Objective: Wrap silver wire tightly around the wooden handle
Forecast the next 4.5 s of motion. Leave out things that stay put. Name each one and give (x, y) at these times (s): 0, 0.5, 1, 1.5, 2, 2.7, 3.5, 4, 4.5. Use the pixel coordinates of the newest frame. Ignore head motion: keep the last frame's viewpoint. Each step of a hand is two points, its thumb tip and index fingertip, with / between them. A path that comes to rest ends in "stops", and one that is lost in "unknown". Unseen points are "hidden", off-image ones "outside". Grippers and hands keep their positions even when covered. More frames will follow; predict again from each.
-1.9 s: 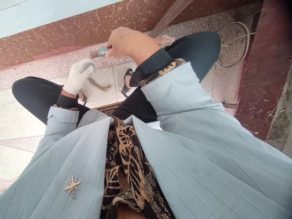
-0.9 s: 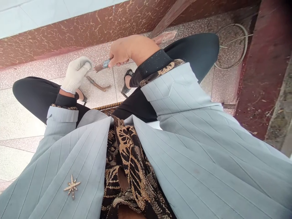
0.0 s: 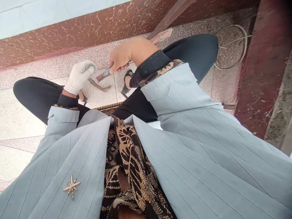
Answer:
wooden handle wrapped with silver wire: (127, 60) (110, 42) (112, 62) (128, 52) (108, 52) (123, 63) (119, 68) (109, 49) (119, 68)
small coil of silver wire: (91, 68) (96, 72) (90, 67) (96, 73) (91, 68) (91, 67) (88, 65) (95, 71) (91, 67)
left hand: (95, 66)/(95, 73) (100, 71)/(98, 76) (97, 65)/(93, 73) (97, 74)/(97, 78) (97, 67)/(97, 74) (95, 64)/(93, 71) (92, 61)/(93, 68) (99, 70)/(98, 76) (95, 64)/(94, 71)
right hand: (111, 72)/(117, 72) (101, 42)/(105, 50) (103, 72)/(105, 75) (109, 62)/(116, 62) (98, 56)/(103, 62) (109, 79)/(114, 80) (106, 79)/(113, 79) (99, 48)/(104, 55) (108, 81)/(114, 81)

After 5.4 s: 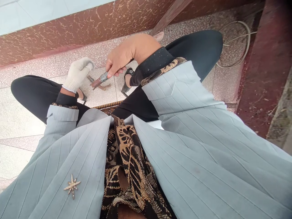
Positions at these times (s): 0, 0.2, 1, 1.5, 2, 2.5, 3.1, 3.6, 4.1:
wooden handle wrapped with silver wire: (123, 63) (107, 51) (119, 65) (129, 49) (109, 44) (125, 61) (111, 40) (114, 63) (128, 50)
small coil of silver wire: (89, 65) (89, 65) (88, 64) (89, 64) (92, 66) (92, 67) (94, 69) (92, 67) (98, 73)
right hand: (111, 75)/(117, 75) (100, 56)/(105, 61) (105, 77)/(112, 78) (110, 59)/(112, 58) (100, 46)/(105, 51) (112, 78)/(112, 77) (103, 41)/(106, 48) (107, 72)/(108, 75) (109, 58)/(112, 57)

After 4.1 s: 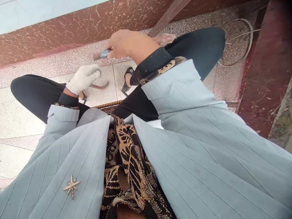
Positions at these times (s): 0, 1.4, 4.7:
wooden handle wrapped with silver wire: (128, 49) (109, 47) (100, 46)
small coil of silver wire: (97, 72) (86, 60) hidden
left hand: (102, 72)/(99, 77) (90, 58)/(93, 66) unknown
right hand: (109, 58)/(112, 56) (99, 49)/(103, 58) (67, 51)/(82, 53)

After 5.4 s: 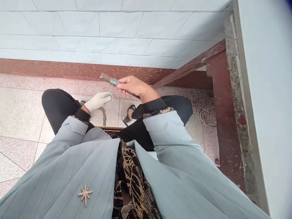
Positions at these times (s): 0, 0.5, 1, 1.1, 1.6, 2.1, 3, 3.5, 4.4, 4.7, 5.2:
wooden handle wrapped with silver wire: (124, 88) (122, 101) (129, 95) (123, 102) (119, 83) (127, 79) (130, 88) (124, 81) (125, 82) (132, 95) (126, 77)
small coil of silver wire: (109, 97) (107, 98) (104, 93) (102, 93) (104, 96) (107, 95) (109, 96) (109, 94) (110, 99) (105, 92) (110, 96)
curved brown stick: (104, 114) (99, 114) (98, 111) (97, 109) (104, 113) (100, 109) (107, 109) (105, 110) (102, 109) (106, 108) (102, 110)
left hand: (111, 99)/(111, 102) (110, 99)/(110, 101) (105, 95)/(106, 98) (103, 95)/(104, 97) (105, 97)/(105, 100) (108, 96)/(109, 99) (109, 99)/(111, 101) (109, 96)/(110, 99) (110, 100)/(111, 103) (105, 93)/(106, 96) (110, 97)/(111, 100)
right hand: (112, 87)/(119, 90) (115, 108)/(122, 106) (114, 98)/(119, 98) (114, 107)/(120, 106) (108, 85)/(113, 87) (117, 77)/(121, 83) (117, 90)/(122, 91) (115, 79)/(120, 85) (117, 82)/(122, 87) (118, 98)/(123, 99) (117, 73)/(124, 79)

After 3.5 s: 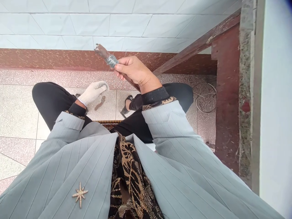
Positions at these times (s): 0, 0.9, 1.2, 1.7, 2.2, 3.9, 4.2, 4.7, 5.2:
wooden handle wrapped with silver wire: (120, 69) (121, 70) (129, 84) (122, 64) (119, 92) (121, 64) (127, 78) (120, 92) (123, 71)
small coil of silver wire: (104, 86) (106, 91) (99, 83) (106, 88) (102, 86) (101, 84) (105, 90) (101, 86) (107, 92)
left hand: (105, 88)/(106, 91) (106, 92)/(107, 95) (100, 85)/(102, 88) (106, 89)/(107, 92) (102, 86)/(103, 89) (103, 87)/(104, 91) (106, 91)/(106, 94) (104, 86)/(104, 91) (106, 93)/(108, 96)
right hand: (109, 68)/(116, 74) (112, 72)/(118, 77) (114, 89)/(119, 90) (112, 59)/(119, 67) (113, 94)/(119, 96) (113, 62)/(114, 69) (117, 77)/(121, 80) (116, 97)/(121, 99) (116, 73)/(120, 77)

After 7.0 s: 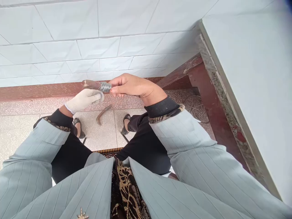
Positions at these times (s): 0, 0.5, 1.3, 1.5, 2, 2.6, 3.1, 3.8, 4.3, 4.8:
wooden handle wrapped with silver wire: (116, 89) (128, 99) (127, 90) (130, 101) (119, 90) (119, 94) (129, 102) (118, 89) (123, 75) (122, 104)
small coil of silver wire: (100, 96) (101, 104) (103, 109) (97, 101) (104, 106) (99, 98) (97, 100) (101, 105) (98, 101) (96, 102)
curved brown stick: (103, 112) (103, 112) (99, 117) (103, 114) (105, 112) (105, 113) (96, 114) (100, 115) (99, 113) (98, 110)
left hand: (101, 98)/(102, 102) (101, 106)/(99, 109) (104, 109)/(102, 114) (98, 103)/(99, 106) (104, 106)/(105, 110) (98, 99)/(99, 103) (98, 100)/(99, 104) (101, 105)/(100, 110) (98, 101)/(100, 105) (96, 102)/(97, 105)
right hand: (105, 95)/(112, 97) (115, 106)/(119, 106) (111, 92)/(117, 94) (117, 109)/(120, 110) (111, 93)/(114, 96) (108, 99)/(115, 101) (117, 110)/(120, 110) (108, 92)/(113, 95) (112, 75)/(114, 81) (112, 113)/(115, 114)

